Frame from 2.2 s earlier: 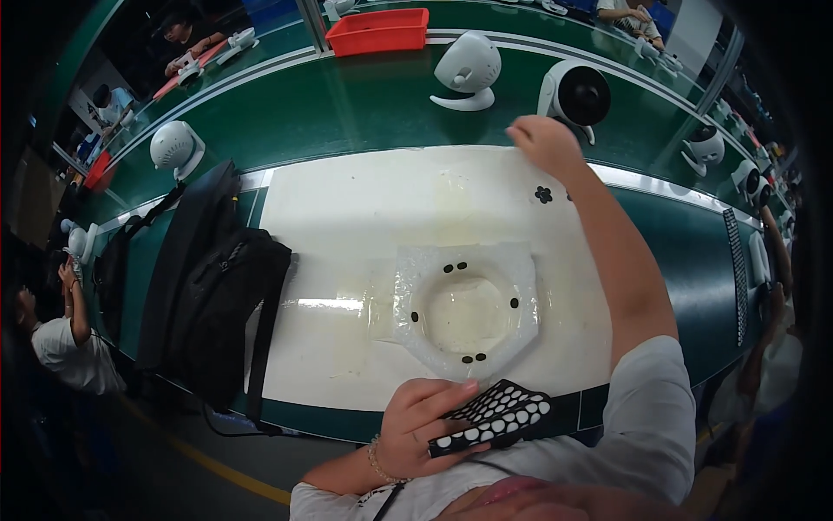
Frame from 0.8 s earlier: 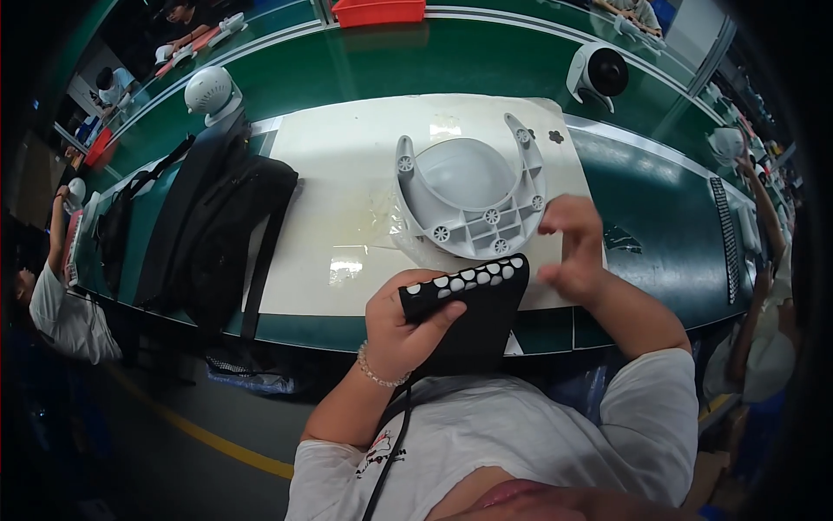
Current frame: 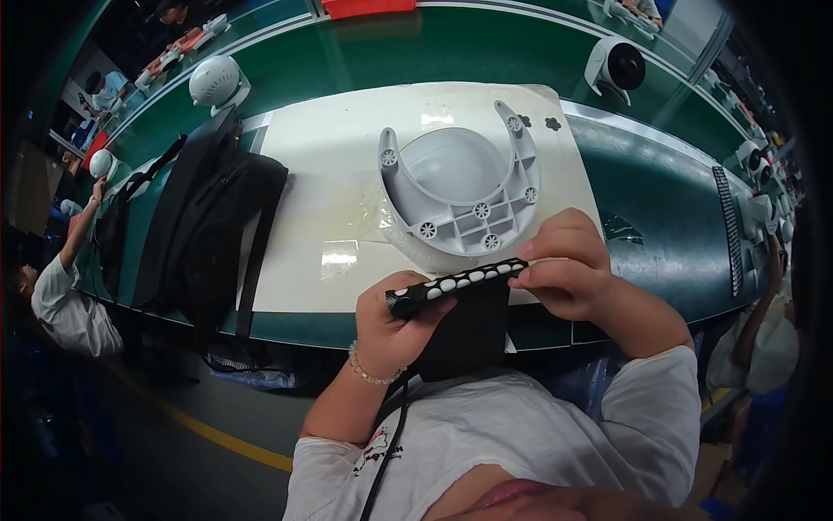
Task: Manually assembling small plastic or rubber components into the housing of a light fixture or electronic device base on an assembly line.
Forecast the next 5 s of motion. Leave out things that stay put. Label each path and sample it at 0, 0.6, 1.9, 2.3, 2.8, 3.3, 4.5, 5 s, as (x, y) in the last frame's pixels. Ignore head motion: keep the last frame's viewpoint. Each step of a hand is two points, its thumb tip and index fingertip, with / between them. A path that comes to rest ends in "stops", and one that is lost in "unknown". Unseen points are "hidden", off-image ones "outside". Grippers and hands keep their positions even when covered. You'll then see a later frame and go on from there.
black sheet of adhesive rubber pads: (462, 310) (449, 324) (472, 301) stops
small black round rubber pad: hidden hidden (491, 186) (489, 197) (494, 196) (486, 207) hidden hidden
small black round rubber pad: hidden (456, 305) (518, 145) (526, 155) (508, 125) (496, 121) (435, 228) (431, 227)
left hand: (446, 300)/(435, 294) (450, 306)/(453, 283) (462, 286)/(455, 273) (459, 285)/(453, 272) stops
right hand: (517, 280)/(526, 276) (477, 320)/(457, 318) (515, 236)/(521, 149) (516, 244)/(520, 167) (509, 203)/(516, 116) (508, 203)/(505, 130) (461, 225)/(455, 220) (458, 173)/(451, 154)

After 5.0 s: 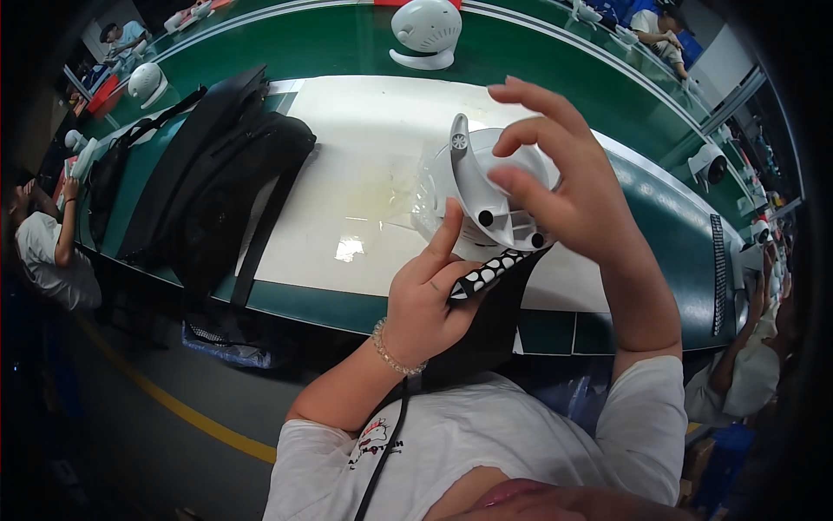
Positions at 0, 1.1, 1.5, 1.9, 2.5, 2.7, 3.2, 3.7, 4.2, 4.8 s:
small black round rubber pad: hidden (548, 284) (533, 260) (563, 318) (535, 326) (517, 350) (544, 324) (658, 208) (625, 164) (601, 90)
small black round rubber pad: hidden hidden hidden (528, 297) (510, 284) (512, 309) (512, 279) (614, 210) (586, 174) (570, 145)
left hand: (480, 279)/(472, 268) (486, 305)/(467, 281) (489, 307)/(467, 285) (488, 303)/(471, 281) (486, 297)/(472, 278) (482, 297)/(475, 277) (486, 295)/(484, 270) (486, 298)/(477, 278) (487, 293)/(472, 278) (484, 294)/(464, 284)
right hand: (514, 174)/(511, 154) (538, 300)/(554, 291) (527, 288)/(537, 271) (531, 311)/(548, 318) (503, 317)/(515, 333) (494, 324)/(499, 364) (500, 323)/(522, 334) (569, 247)/(633, 212) (582, 217)/(613, 168) (579, 146)/(597, 93)

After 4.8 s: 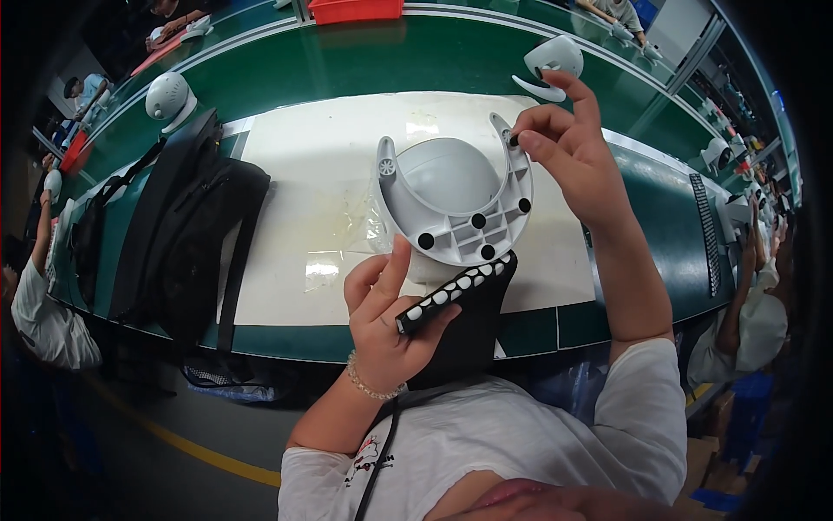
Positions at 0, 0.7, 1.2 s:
small black round rubber pad: (540, 73) (507, 112) (516, 91)
right hand: (525, 138)/(538, 76) (540, 162)/(518, 118) (538, 152)/(523, 95)

